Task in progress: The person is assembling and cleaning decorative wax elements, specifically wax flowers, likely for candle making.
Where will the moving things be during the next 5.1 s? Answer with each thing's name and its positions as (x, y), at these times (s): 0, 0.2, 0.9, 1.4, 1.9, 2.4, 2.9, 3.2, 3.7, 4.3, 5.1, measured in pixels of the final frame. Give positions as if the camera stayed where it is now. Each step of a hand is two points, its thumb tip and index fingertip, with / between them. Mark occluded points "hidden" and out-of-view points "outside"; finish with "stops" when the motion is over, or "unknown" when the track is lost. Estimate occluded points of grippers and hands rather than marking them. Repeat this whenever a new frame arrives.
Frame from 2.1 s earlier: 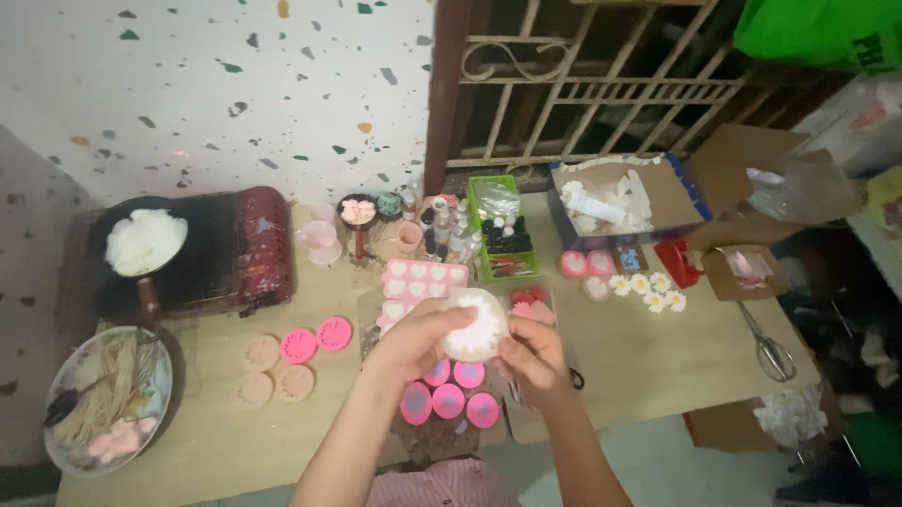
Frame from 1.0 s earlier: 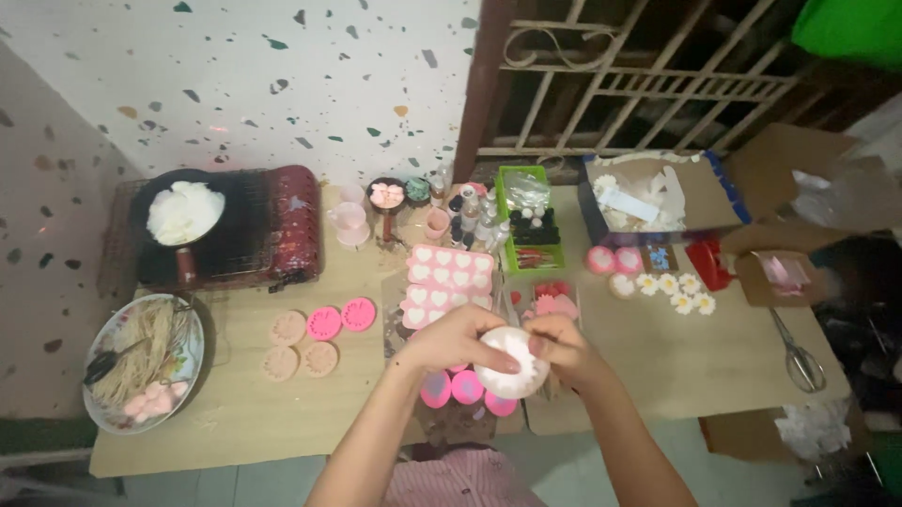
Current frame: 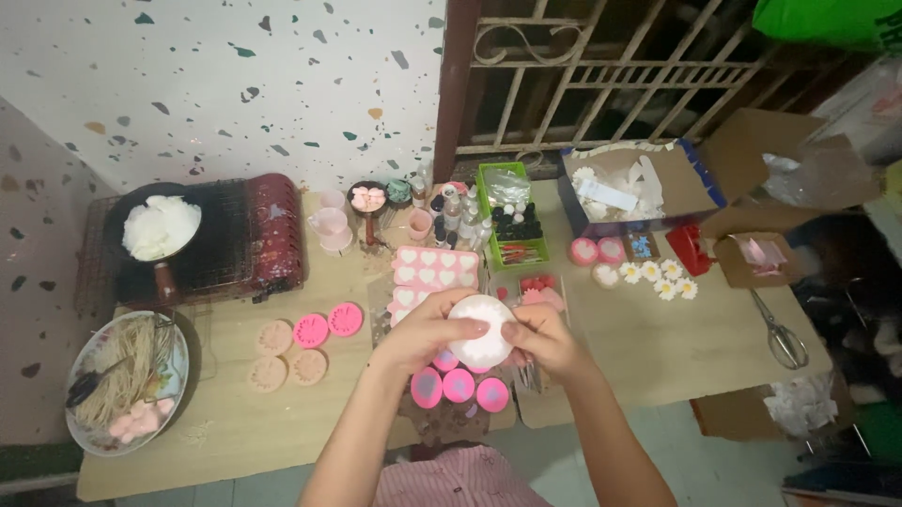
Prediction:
beige silicone flower mold: (481, 331) (480, 330) (483, 331) (485, 322) (480, 315) (498, 336) (494, 325) (496, 317) (492, 326) (470, 340) (400, 317)
white wax daisy: (482, 331) (479, 330) (481, 330) (485, 320) (480, 316) (495, 343) (492, 333) (500, 324) (496, 329) (480, 348) (563, 293)
left hand: (483, 329)/(491, 313) (476, 324)/(492, 309) (476, 317)/(497, 306) (481, 310)/(493, 300) (479, 310)/(488, 300) (490, 323)/(504, 317) (488, 325)/(499, 321) (487, 309)/(494, 304) (466, 306)/(484, 313) (445, 316)/(467, 319) (376, 317)/(388, 312)
right hand: (508, 327)/(500, 344) (510, 328)/(498, 342) (506, 337)/(498, 341) (507, 335)/(501, 343) (496, 342)/(490, 332) (516, 369)/(503, 343) (515, 356)/(507, 334) (497, 343)/(524, 296) (479, 352)/(520, 289) (463, 369)/(485, 314) (582, 302)/(547, 284)

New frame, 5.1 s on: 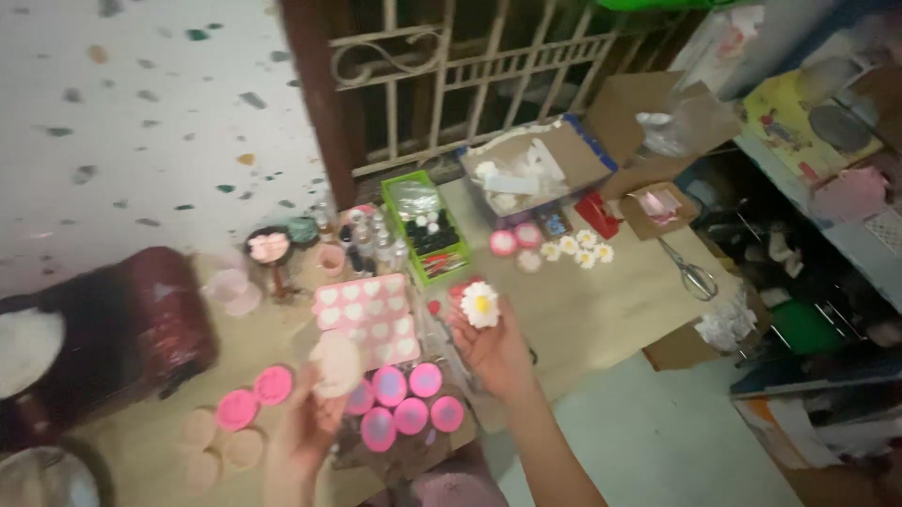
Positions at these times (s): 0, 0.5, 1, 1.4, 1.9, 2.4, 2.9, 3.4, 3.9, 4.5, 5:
beige silicone flower mold: (335, 365) (314, 403) (291, 446) outside outside outside outside (125, 389) (260, 398) (338, 362) (352, 356)
white wax daisy: (481, 304) (570, 278) (561, 265) stops
right hand: (507, 299)/(471, 290) (566, 283)/(561, 289) (583, 274)/(576, 279) (494, 255)/(500, 260) (235, 492)/(229, 490) outside outside (239, 394)/(224, 383) (273, 413)/(275, 401) (342, 382)/(337, 372) (351, 379)/(348, 366)

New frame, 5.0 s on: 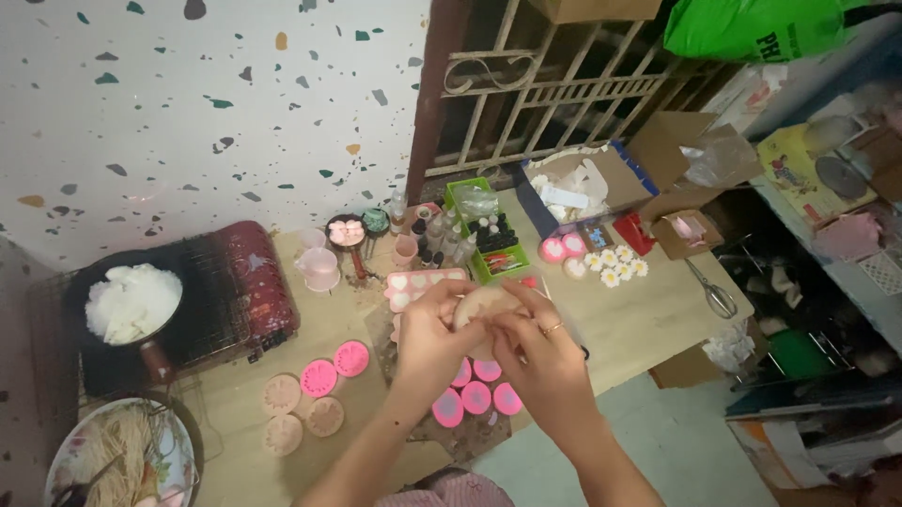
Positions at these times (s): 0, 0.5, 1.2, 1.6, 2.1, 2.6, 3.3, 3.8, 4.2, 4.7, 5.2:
beige silicone flower mold: (488, 315) (495, 319) (502, 318) (487, 333) (425, 352) (388, 403) (366, 395) (366, 391) (358, 389) stops
left hand: (482, 323)/(479, 290) (486, 324)/(484, 293) (490, 305)/(490, 297) (478, 315)/(485, 307) (417, 334)/(421, 330) (394, 414)/(386, 410) (334, 478)/(339, 470) (313, 473)/(282, 457) (313, 473)/(290, 460) (342, 416)/(359, 412) (407, 341)/(429, 344)
right hand: (494, 332)/(498, 318) (503, 336)/(506, 325) (507, 328)/(513, 318) (493, 337)/(500, 329) (442, 347)/(439, 335) (405, 397)/(408, 393) (388, 399)/(388, 391) (383, 395)/(397, 375) (377, 363)/(367, 332) (342, 397)/(338, 379) (562, 287)/(576, 289)

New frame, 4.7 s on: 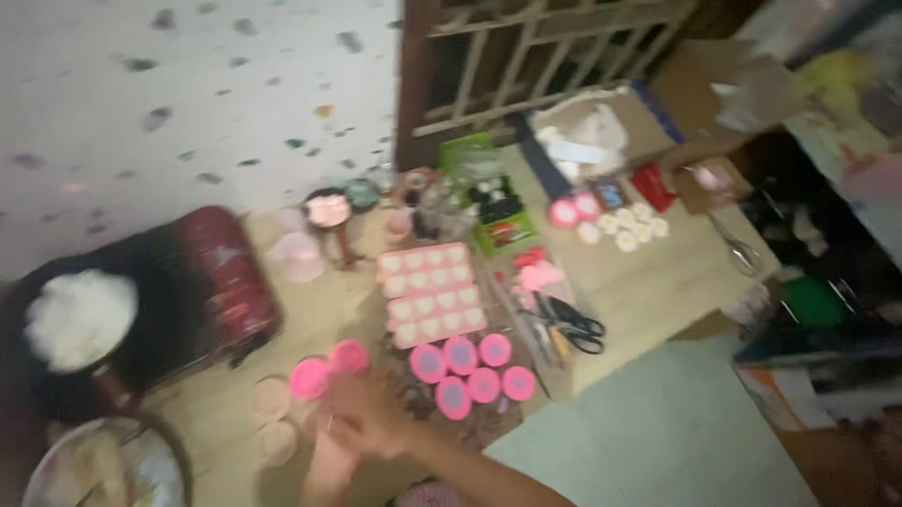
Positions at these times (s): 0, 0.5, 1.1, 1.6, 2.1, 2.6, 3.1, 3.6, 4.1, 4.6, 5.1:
beige silicone flower mold: (589, 232) (589, 232) (572, 238) (539, 256) (567, 293) (528, 244) (560, 299) (517, 277) (523, 294) (511, 287) (477, 295)
white wax daisy: (589, 232) (589, 232) (573, 237) (540, 256) (574, 299) (538, 245) (565, 306) (519, 280) (525, 296) (512, 290) (479, 298)
left hand: (339, 416)/(357, 409) (402, 340)/(427, 341) (481, 323)/(481, 321) (539, 256)/(530, 250) (572, 298)/(561, 285) (514, 253)/(511, 243) (543, 305)/(544, 284) (522, 273)/(520, 254) (530, 298)/(529, 273) (517, 295)/(501, 279) (496, 312)/(484, 288)
right hand: (335, 409)/(329, 387) (567, 255)/(582, 255) (555, 251)/(576, 239) (549, 269)/(539, 270) (569, 292)/(543, 269) (522, 280)/(520, 230) (581, 261)/(567, 249) (554, 281)/(532, 292) (545, 296)/(556, 287) (520, 277)/(518, 269) (482, 271)/(489, 272)

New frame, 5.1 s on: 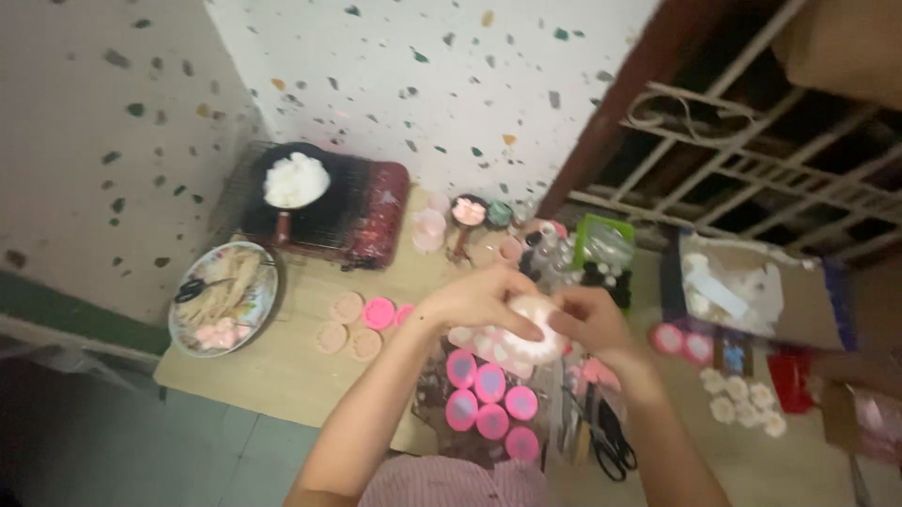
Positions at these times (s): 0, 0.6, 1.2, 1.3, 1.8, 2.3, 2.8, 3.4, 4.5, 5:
beige silicone flower mold: (533, 328) (542, 329) (541, 345) (542, 338) (533, 335) (540, 313) (544, 306) (541, 314) (561, 328) (567, 340)
white wax daisy: (533, 331) (549, 328) (551, 347) (550, 338) (540, 335) (547, 314) (550, 308) (545, 320) (576, 335) (580, 349)
left hand: (537, 346)/(542, 324) (547, 325)/(552, 304) (537, 352)/(556, 334) (541, 345)/(562, 323) (533, 331)/(561, 307) (544, 300)/(552, 299) (545, 292)/(550, 298) (534, 303)/(542, 308) (545, 305)/(556, 322) (548, 312)/(563, 321)
right hand: (553, 319)/(558, 326) (563, 322)/(568, 344) (579, 347)/(560, 351) (577, 340)/(564, 348) (561, 344)/(552, 350) (560, 321)/(551, 331) (542, 335)/(537, 331) (545, 344)/(539, 333) (532, 348)/(613, 304) (556, 352)/(590, 326)

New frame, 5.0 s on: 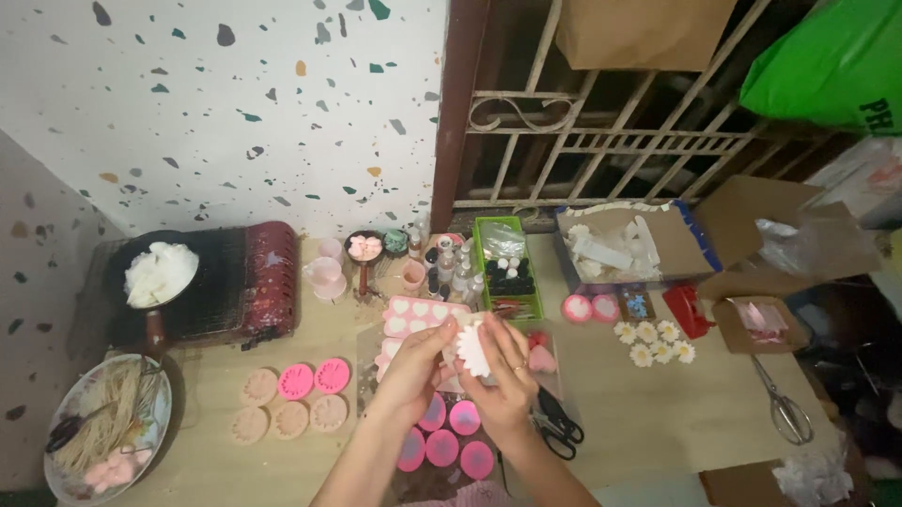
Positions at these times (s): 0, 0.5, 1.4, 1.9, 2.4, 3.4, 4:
beige silicone flower mold: (471, 344) (483, 333) hidden hidden hidden (238, 464) outside
white wax daisy: (472, 351) (527, 309) (607, 372) (604, 353) (610, 336) stops
right hand: (463, 359)/(480, 325) (535, 319)/(527, 299) (605, 368)/(604, 379) (604, 362)/(610, 367) (606, 371)/(601, 374) (528, 434)/(537, 426) (571, 383)/(573, 381)

